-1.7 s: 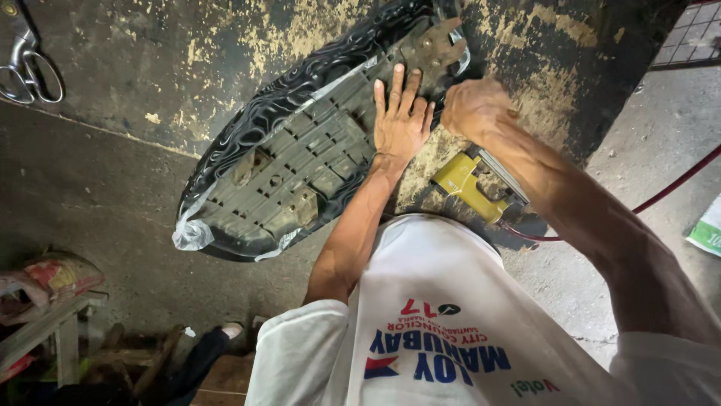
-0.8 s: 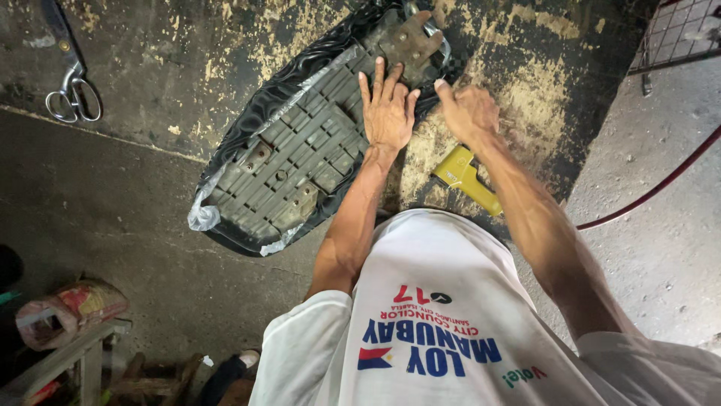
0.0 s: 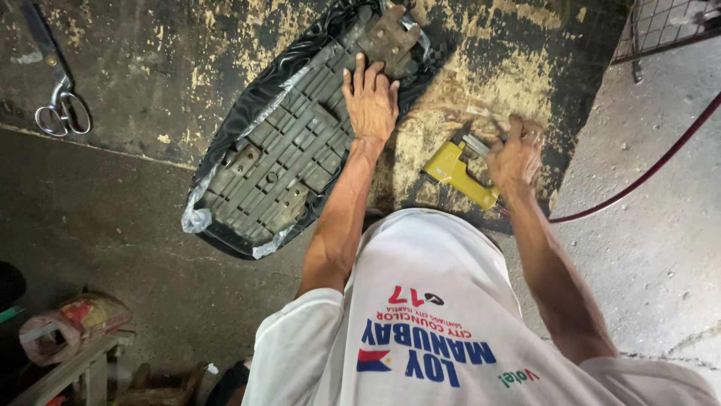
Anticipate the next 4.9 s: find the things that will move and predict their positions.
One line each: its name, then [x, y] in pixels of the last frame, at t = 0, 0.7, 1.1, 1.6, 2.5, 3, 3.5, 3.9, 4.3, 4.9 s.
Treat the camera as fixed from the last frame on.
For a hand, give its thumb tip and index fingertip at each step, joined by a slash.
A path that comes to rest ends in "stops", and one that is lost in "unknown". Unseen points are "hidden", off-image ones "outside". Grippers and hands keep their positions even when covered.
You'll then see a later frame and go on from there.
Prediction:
motorcycle seat with black swirl-patterned cover: [306, 135] [340, 147] [356, 151] [365, 156] [371, 166] [372, 170] [373, 173] [370, 174] [363, 176] [360, 174]
yellow pneumatic staple gun: [462, 171] [531, 157] [522, 121] [531, 125] [576, 123] [607, 117] [610, 113] [586, 89] [636, 105] [635, 46]
left hand: [397, 76]/[386, 74] [442, 88]/[430, 91] [472, 94]/[460, 93] [483, 101]/[470, 105] [501, 104]/[488, 108] [510, 107]/[494, 114] [515, 108]/[499, 121] [514, 109]/[500, 115] [508, 106]/[493, 117] [518, 93]/[501, 95]
right hand: [499, 137]/[509, 112] [529, 186]/[535, 172] [524, 149]/[529, 154] [533, 155]/[543, 163] [583, 157]/[605, 177] [624, 155]/[642, 177] [618, 145]/[636, 167] [589, 132]/[592, 146] [650, 146]/[666, 174] [632, 84]/[648, 117]

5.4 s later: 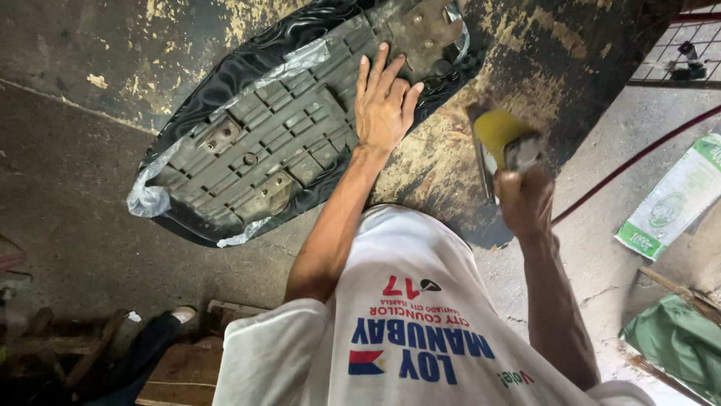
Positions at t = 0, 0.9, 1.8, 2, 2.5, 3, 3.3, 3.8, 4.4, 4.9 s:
motorcycle seat with black swirl-patterned cover: [302, 122] [323, 141] [301, 99] [283, 85] [198, 25] outside outside outside outside outside
yellow pneumatic staple gun: [507, 147] [454, 151] [446, 173] [432, 169] [439, 199] stops
left hand: [420, 87]/[406, 92] [419, 129]/[414, 127] [372, 150]/[375, 135] [357, 139]/[361, 124] outside [464, 85]/[448, 7] [435, 13]/outside outside outside outside
right hand: [506, 171]/[505, 190] [455, 172]/[470, 193] [429, 188]/[454, 157] [409, 184]/[438, 148] outside outside outside [402, 1]/[404, 29] outside outside

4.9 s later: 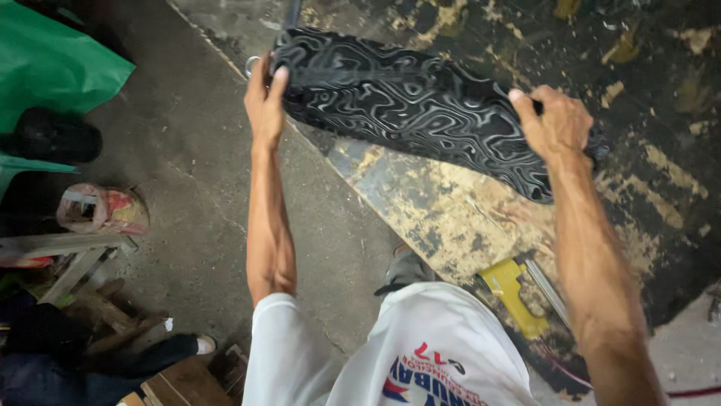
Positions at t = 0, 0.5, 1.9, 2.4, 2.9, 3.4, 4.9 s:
motorcycle seat with black swirl-patterned cover: [417, 107] [466, 115] [523, 233] [517, 233] [515, 237] [512, 230] [471, 223]
left hand: [291, 72]/[277, 53] [314, 117]/[324, 116] [388, 263]/[390, 267] [391, 269]/[394, 267] [398, 272]/[404, 265] [399, 282]/[403, 270] [344, 246]/[359, 249]
right hand: [514, 97]/[529, 99] [554, 63]/[572, 70] [393, 257]/[396, 256] [391, 263]/[398, 262] [381, 264]/[388, 258] [379, 267]/[389, 263] [468, 304]/[449, 296]

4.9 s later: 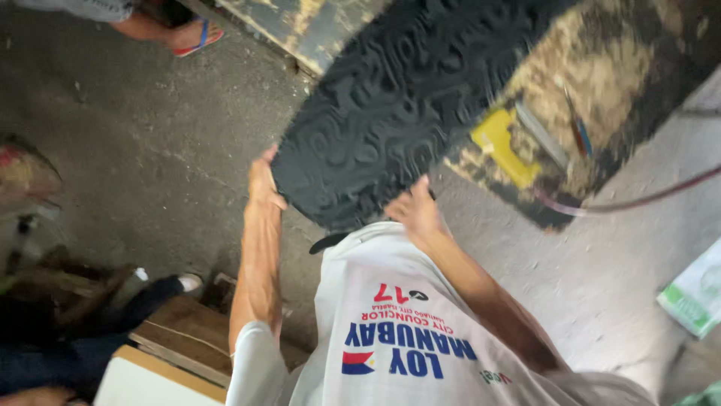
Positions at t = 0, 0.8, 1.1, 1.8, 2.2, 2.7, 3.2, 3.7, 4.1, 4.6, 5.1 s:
motorcycle seat with black swirl-patterned cover: [417, 85] [424, 62] [435, 65] [431, 77] [436, 77] [450, 64] [452, 61] [442, 66] [441, 52] [427, 28] [455, 43]
left hand: [274, 147]/[294, 146] [332, 128]/[352, 129] [338, 114]/[362, 117] [347, 122]/[378, 124] [350, 123]/[378, 123] [347, 137]/[375, 133] [349, 138]/[374, 128] [395, 87]/[377, 41] [446, 129]/[467, 60] [408, 218]/[448, 181] [395, 225]/[416, 207]
right hand: [426, 178]/[405, 176] [445, 174]/[432, 162] [453, 175]/[437, 158] [441, 181]/[436, 162] [445, 182]/[445, 166] [326, 168]/[326, 121] [329, 179]/[359, 118] [472, 168]/[455, 157] [462, 167]/[436, 159] [431, 154]/[428, 147] [401, 212]/[412, 196]

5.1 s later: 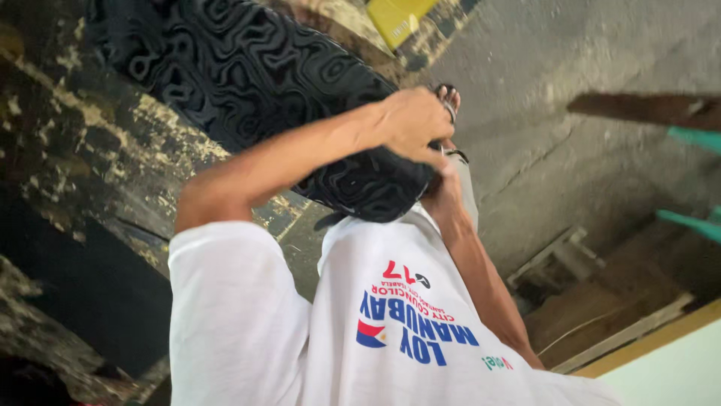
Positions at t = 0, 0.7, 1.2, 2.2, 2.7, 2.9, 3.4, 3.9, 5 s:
motorcycle seat with black swirl-patterned cover: [265, 90] [277, 77] [269, 85] [289, 116] [276, 114] [275, 110] [288, 109] [286, 100] [274, 100]
left hand: [443, 173]/[432, 137] [490, 146]/[448, 127] [356, 77]/[317, 49] [326, 67]/[277, 52] [375, 133]/[319, 131] [333, 136]/[281, 157] [291, 135]/[263, 183] [281, 147]/[287, 175] [298, 182]/[312, 160]
right hand: [435, 154]/[424, 133] [454, 140]/[449, 137] [401, 63]/[414, 73] [367, 70]/[378, 69] [291, 80]/[315, 20] [293, 80]/[320, 23] [296, 79]/[329, 28] [292, 61]/[333, 26] [323, 47]/[319, 73]

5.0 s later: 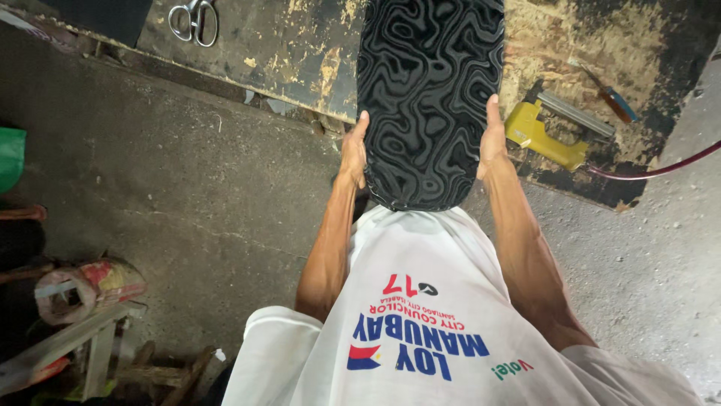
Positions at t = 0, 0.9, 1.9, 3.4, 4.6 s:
motorcycle seat with black swirl-patterned cover: [430, 65] [412, 71] [387, 86] [391, 83] [388, 73]
left hand: [364, 113]/[377, 120] [329, 130]/[340, 137] [320, 185]/[332, 181] [336, 202]/[338, 192] [308, 190]/[325, 195]
right hand: [495, 96]/[461, 99] [438, 143]/[467, 123] [322, 176]/[318, 158] [321, 197]/[330, 188] [352, 136]/[356, 99]

